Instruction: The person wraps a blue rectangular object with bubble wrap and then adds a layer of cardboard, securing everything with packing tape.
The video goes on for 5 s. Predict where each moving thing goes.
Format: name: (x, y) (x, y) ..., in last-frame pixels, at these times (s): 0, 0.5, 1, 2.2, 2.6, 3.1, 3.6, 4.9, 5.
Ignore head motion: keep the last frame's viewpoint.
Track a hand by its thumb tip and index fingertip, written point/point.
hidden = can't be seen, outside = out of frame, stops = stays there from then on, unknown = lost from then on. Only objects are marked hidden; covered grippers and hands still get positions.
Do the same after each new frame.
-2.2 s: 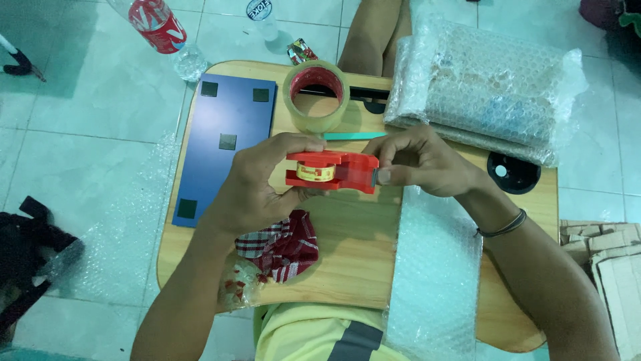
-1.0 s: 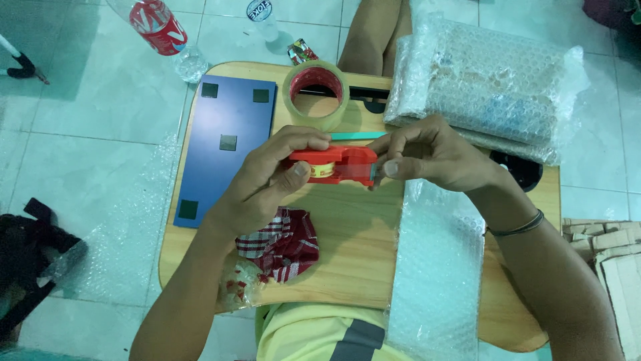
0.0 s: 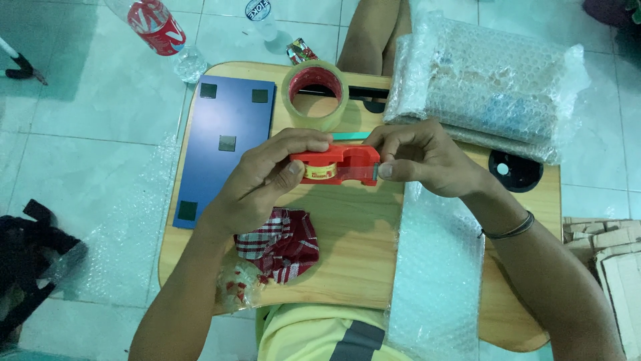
red tape dispenser: (335, 164) (335, 165) (333, 169) (345, 193) (335, 194) (323, 194) stops
left hand: (301, 164)/(327, 146) (299, 165)/(325, 146) (293, 163)/(322, 148) (387, 203)/(415, 215) (443, 201)/(440, 218) (477, 178)/(477, 178) (504, 203)/(499, 217) (503, 223)/(494, 233) (491, 226)/(489, 230)
right hand: (378, 171)/(384, 178) (375, 170)/(381, 176) (388, 151)/(384, 160) (414, 227)/(410, 230) (509, 223)/(444, 222) (501, 250)/(497, 198) (495, 241)/(511, 200) (504, 239)/(508, 207) (495, 241)/(514, 205)

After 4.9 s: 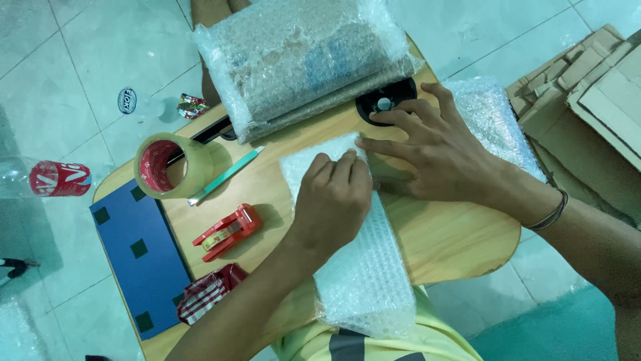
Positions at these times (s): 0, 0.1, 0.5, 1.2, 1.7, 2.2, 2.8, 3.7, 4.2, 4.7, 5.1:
flat white bubble-wrapped package: (354, 237) (354, 236) (353, 237) (349, 240) (350, 237) (344, 237) (334, 227) (360, 208) (381, 189) (393, 187) (412, 206)
left hand: (356, 164)/(357, 177) (352, 172)/(356, 175) (351, 181)/(358, 169) (368, 183)/(377, 183) (356, 226)/(373, 194) (287, 255)/(299, 248) (268, 347)/(263, 308) (298, 349)/(289, 339) (297, 331)/(294, 319) (262, 331)/(267, 308) (264, 321)/(268, 300)
right hand: (390, 168)/(357, 143) (377, 178)/(358, 139) (377, 171)/(354, 153) (378, 178)/(354, 158) (365, 189)/(347, 155) (364, 193)/(341, 181) (363, 220)/(325, 205) (362, 259)/(316, 213) (376, 242)/(342, 185) (335, 241)/(310, 198) (336, 228)/(337, 189)

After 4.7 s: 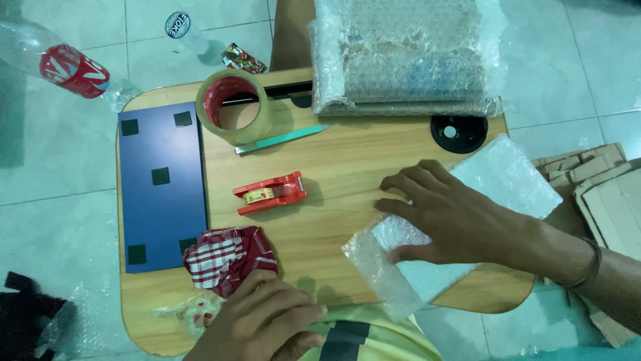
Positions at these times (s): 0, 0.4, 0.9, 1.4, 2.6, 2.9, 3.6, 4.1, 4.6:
flat white bubble-wrapped package: (456, 227) (465, 251) (458, 249) (471, 262) (395, 271) (394, 283) (394, 284) (390, 272) (387, 267)
left hand: (322, 332)/(324, 309) (325, 323)/(326, 300) (359, 325)/(349, 291) (372, 337)/(360, 278) (360, 215)/(375, 197) (354, 228)/(378, 214) (355, 227)/(390, 240) (370, 231)/(378, 229) (366, 208)/(368, 183)
right hand: (393, 260)/(378, 209) (395, 247)/(399, 209) (380, 245)/(374, 203) (405, 219)/(406, 211) (423, 222)/(399, 185) (456, 228)/(403, 216) (466, 258)/(412, 242) (436, 243)/(411, 234) (427, 226)/(402, 203)

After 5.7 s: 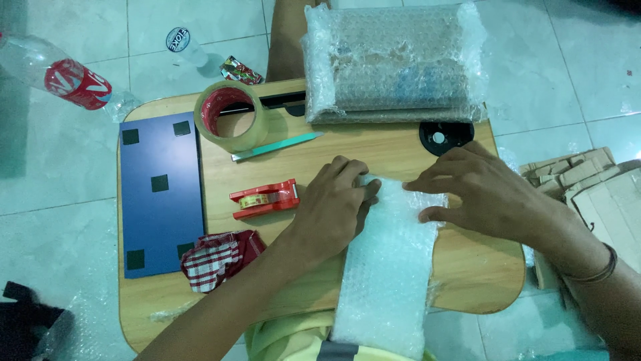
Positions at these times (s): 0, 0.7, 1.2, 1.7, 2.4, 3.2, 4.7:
red tape dispenser: (265, 200) (265, 200) (286, 195) (414, 197) (409, 210) (403, 206) (408, 213)
flat white bubble-wrapped package: (388, 265) (394, 257) (398, 257) (396, 264) (402, 259) (396, 257) (401, 258)
left hand: (370, 191)/(364, 200) (371, 234)/(376, 187) (276, 216)/(273, 185) (396, 221)/(391, 186) (391, 231)/(398, 185) (384, 225)/(390, 186) (385, 227)/(388, 194)
right hand: (421, 221)/(407, 188) (443, 200)/(394, 191) (460, 205)/(395, 194) (430, 211)/(407, 201) (423, 227)/(417, 200) (450, 222)/(452, 234) (443, 224)/(443, 231)

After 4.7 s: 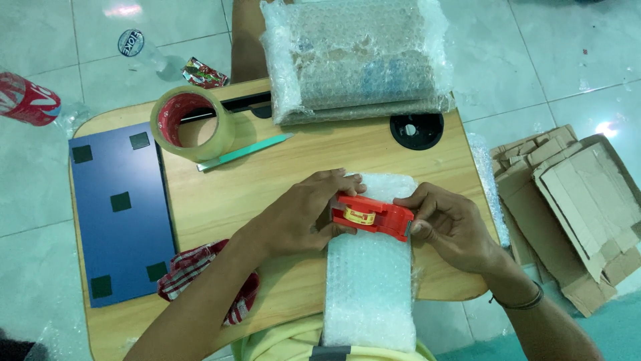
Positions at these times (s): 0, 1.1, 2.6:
red tape dispenser: (374, 217) (367, 224) (265, 186)
flat white bubble-wrapped package: (371, 263) (374, 267) (386, 277)
left hand: (353, 232)/(354, 198) (344, 235)/(352, 202) (363, 188)/(377, 187)
right hand: (410, 224)/(412, 229) (390, 196)/(379, 153) (383, 223)/(378, 197)

